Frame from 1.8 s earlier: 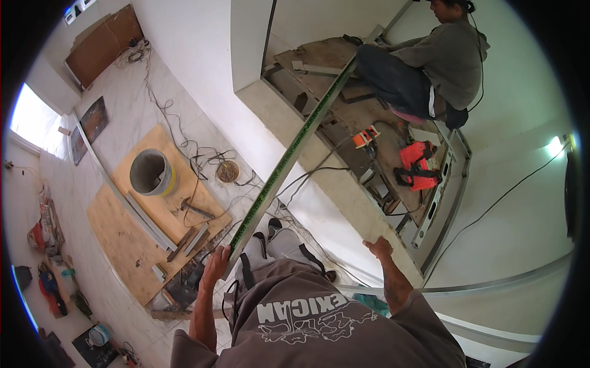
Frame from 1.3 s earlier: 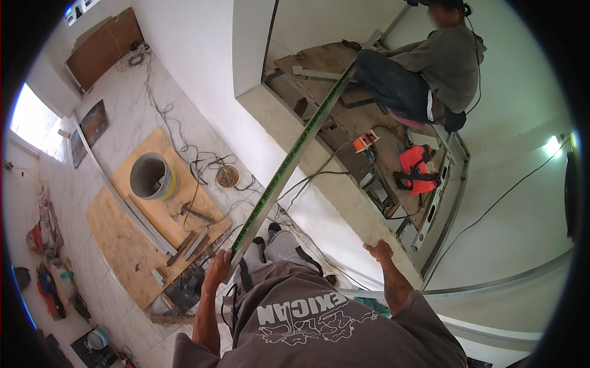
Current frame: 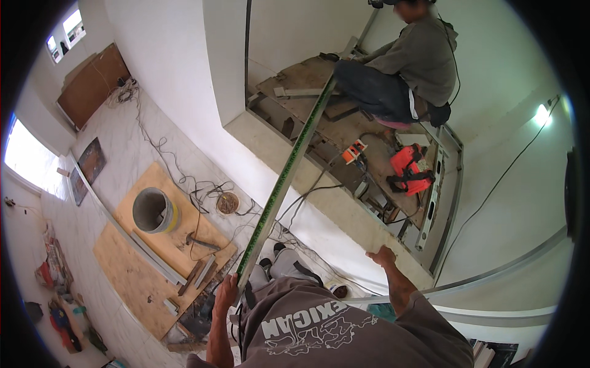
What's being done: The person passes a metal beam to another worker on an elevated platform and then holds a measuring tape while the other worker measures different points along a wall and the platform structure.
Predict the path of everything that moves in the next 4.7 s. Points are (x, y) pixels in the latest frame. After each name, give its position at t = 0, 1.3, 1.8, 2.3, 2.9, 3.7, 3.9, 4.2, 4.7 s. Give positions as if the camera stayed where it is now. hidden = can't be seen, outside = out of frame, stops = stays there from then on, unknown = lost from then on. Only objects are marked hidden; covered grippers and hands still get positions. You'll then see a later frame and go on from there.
long gray metal beam: (288, 181) (286, 184) (286, 184) (286, 184) (285, 178) (288, 175) (288, 171) (291, 170) (291, 166)
green measuring tape: (283, 178) (284, 178) (282, 173) (280, 167) (267, 170) (325, 144) (339, 138) (360, 129) (360, 129)

